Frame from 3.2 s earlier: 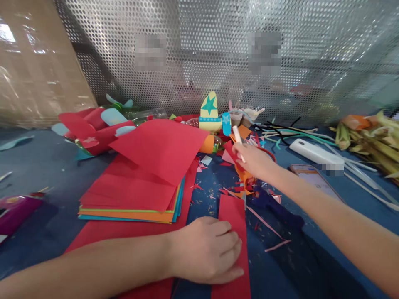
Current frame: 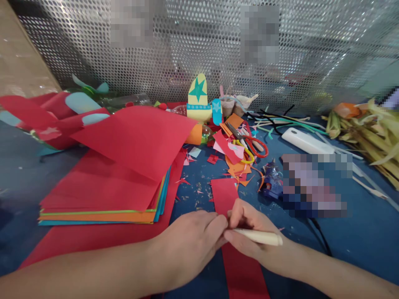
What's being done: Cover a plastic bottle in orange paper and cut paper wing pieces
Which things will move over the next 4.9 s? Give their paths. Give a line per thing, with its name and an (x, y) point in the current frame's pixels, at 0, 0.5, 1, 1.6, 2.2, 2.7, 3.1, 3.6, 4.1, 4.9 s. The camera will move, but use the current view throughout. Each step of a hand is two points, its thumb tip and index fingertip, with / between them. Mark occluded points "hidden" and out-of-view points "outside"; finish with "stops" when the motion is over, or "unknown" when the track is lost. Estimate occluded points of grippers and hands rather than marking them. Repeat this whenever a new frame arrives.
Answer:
cream marker pen: (251, 236) (268, 195) (252, 196) (245, 198) (243, 199) (244, 197) (248, 195) (256, 197) (263, 200) (244, 201)
red paper strip: (238, 252) (238, 252) (236, 240) (234, 234) stops
left hand: (228, 236)/(221, 244) (227, 250)/(230, 222) (232, 293)/(234, 234) (232, 291)/(236, 235) (232, 288)/(237, 236) (230, 284)/(237, 236) (230, 285)/(237, 237) (229, 283)/(238, 236) stops
right hand: (226, 237)/(235, 234) (253, 181)/(257, 192) (236, 188)/(244, 193) (230, 190)/(240, 197) (227, 194)/(237, 201) (229, 191)/(239, 199) (233, 188)/(243, 196) (243, 188)/(252, 197) (247, 190)/(261, 200) (228, 194)/(237, 202)

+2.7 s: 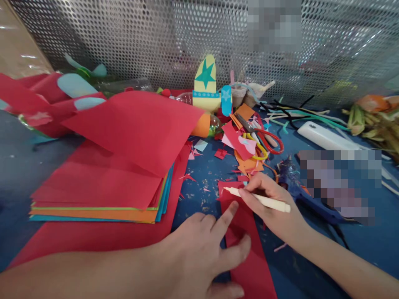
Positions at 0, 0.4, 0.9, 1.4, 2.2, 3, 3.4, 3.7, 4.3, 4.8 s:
cream marker pen: (258, 199) (263, 197) (273, 199) (281, 204) (257, 203) (284, 201) (283, 200) (296, 196) (264, 212) (265, 214)
red paper strip: (246, 239) (246, 239) (247, 238) (247, 239) (247, 239) (246, 239) (247, 239) (246, 238) (253, 247) (258, 248)
left hand: (240, 294)/(247, 239) (239, 295)/(247, 240) (239, 293)/(248, 240) (237, 288)/(247, 239) (237, 290)/(248, 240) (239, 292)/(248, 240) (238, 292)/(248, 241) (236, 285)/(246, 238) (220, 217)/(223, 180) (212, 198)/(221, 184)
right hand: (239, 190)/(252, 200) (245, 187)/(257, 197) (256, 188)/(268, 200) (262, 191)/(279, 204) (239, 195)/(249, 203) (263, 189)/(277, 202) (263, 190)/(276, 203) (279, 176)/(276, 185) (237, 228)/(243, 199) (250, 221)/(251, 210)

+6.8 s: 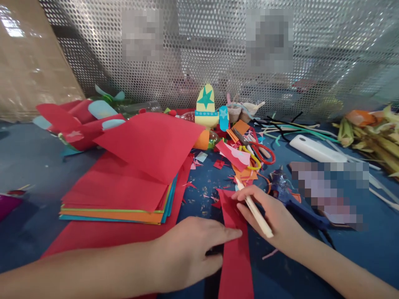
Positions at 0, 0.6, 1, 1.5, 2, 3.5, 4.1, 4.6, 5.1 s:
cream marker pen: (254, 208) (251, 214) (251, 212) (246, 210) (244, 212) (256, 209) (263, 212) (267, 215) (249, 209)
left hand: (219, 249)/(244, 236) (239, 280)/(234, 230) (234, 261)/(228, 230) (233, 256)/(227, 231) (232, 254)/(227, 232) (232, 253)/(230, 229) (232, 252)/(231, 227) (231, 252)/(231, 227) (231, 251)/(227, 232)
right hand: (242, 204)/(241, 203) (241, 209)/(239, 209) (239, 206)/(242, 208) (235, 208)/(237, 211) (232, 210)/(234, 213) (244, 203)/(248, 211) (250, 203)/(257, 213) (254, 205)/(265, 217) (238, 206)/(243, 210)

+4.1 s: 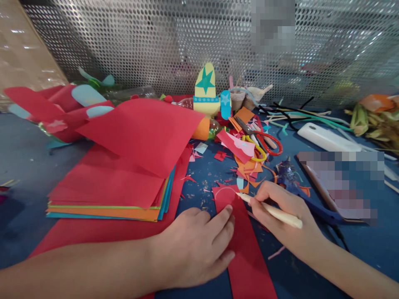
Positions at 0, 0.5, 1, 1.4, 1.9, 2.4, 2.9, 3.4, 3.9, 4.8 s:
cream marker pen: (270, 209) (275, 213) (254, 206) (250, 206) (251, 208) (279, 204) (276, 205) (294, 199) (276, 217) (246, 227)
left hand: (234, 251)/(233, 223) (233, 251)/(233, 223) (234, 250)/(229, 228) (236, 254)/(229, 225) (235, 253)/(229, 226) (235, 253)/(231, 224) (235, 254)/(232, 224) (230, 243)/(239, 217) (204, 203)/(218, 204) (209, 220)/(223, 225)
right hand: (255, 199)/(263, 211) (259, 201)/(273, 215) (242, 202)/(247, 207) (238, 204)/(242, 208) (241, 203)/(245, 210) (262, 192)/(275, 205) (259, 194)/(272, 205) (276, 180)/(281, 197) (272, 205)/(273, 215) (242, 222)/(246, 235)

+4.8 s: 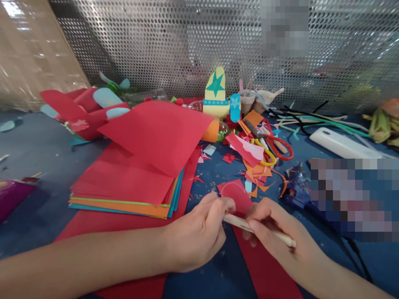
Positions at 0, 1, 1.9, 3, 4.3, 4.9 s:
cream marker pen: (257, 229) (258, 194) stops
red paper strip: (256, 248) (256, 243) (222, 211) (232, 198) (244, 212) (250, 205)
scissors with yellow and red handles: (268, 145) (268, 145) (276, 142) hidden hidden hidden
left hand: (217, 220)/(232, 226) (229, 212)/(225, 183) (238, 152)/(234, 156) (248, 131)/(241, 147) (252, 139)/(244, 154) (252, 139)/(251, 149)
right hand: (251, 224)/(255, 238) (271, 163)/(268, 155) (264, 144)/(266, 145) (310, 228)/(254, 174) unknown

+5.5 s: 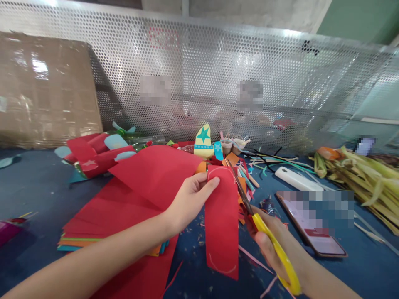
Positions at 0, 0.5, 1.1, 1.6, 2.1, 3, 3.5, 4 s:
red paper strip: (222, 222) (211, 209) (212, 209) (195, 205) (183, 195) (188, 203) (188, 203) (184, 201)
left hand: (225, 179)/(225, 186) (221, 175)/(222, 180) (220, 174)/(221, 182) (218, 170)/(219, 178) (211, 172)/(213, 177) (217, 181)/(217, 187) (218, 181)/(218, 188) (213, 181)/(213, 189)
right hand: (255, 232)/(235, 223) (259, 234)/(256, 237) (258, 233)/(254, 237) (257, 232)/(256, 237) (250, 234)/(255, 236) (260, 243)/(253, 238) (255, 239)/(243, 237) (253, 238)/(242, 235)

